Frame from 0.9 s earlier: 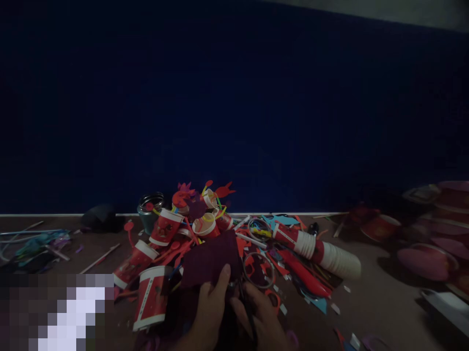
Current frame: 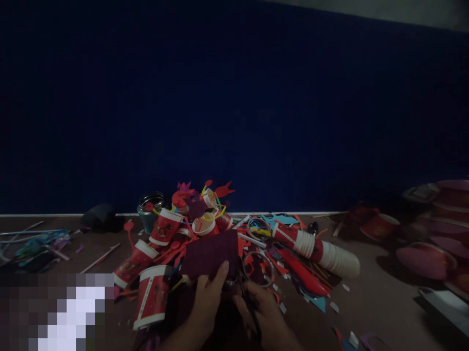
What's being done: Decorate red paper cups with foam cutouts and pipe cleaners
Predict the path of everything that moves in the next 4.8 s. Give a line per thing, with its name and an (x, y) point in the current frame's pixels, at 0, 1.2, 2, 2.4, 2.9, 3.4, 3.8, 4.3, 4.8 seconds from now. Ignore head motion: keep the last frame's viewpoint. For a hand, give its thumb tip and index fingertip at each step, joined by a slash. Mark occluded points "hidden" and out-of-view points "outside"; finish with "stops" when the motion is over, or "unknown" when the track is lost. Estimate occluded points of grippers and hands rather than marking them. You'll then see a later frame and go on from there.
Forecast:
dark purple foam sheet: (210, 256) (218, 253) (236, 249) (237, 248) (241, 250) (241, 251) (241, 251) (243, 254) (247, 257)
left hand: (228, 265)/(222, 275) (232, 269)/(228, 280) (217, 259)/(213, 253) (225, 263)/(221, 271) (226, 265)/(223, 275) (226, 264)/(222, 276) (225, 265)/(220, 278) (227, 266)/(222, 279) (229, 267)/(226, 276)
right hand: (232, 294)/(238, 308) (234, 294)/(241, 304) (229, 305)/(241, 315) (231, 305)/(240, 311) (231, 304)/(237, 307) (232, 302)/(240, 308) (234, 303)/(235, 275) (234, 304)/(233, 277) (236, 301)/(234, 281)

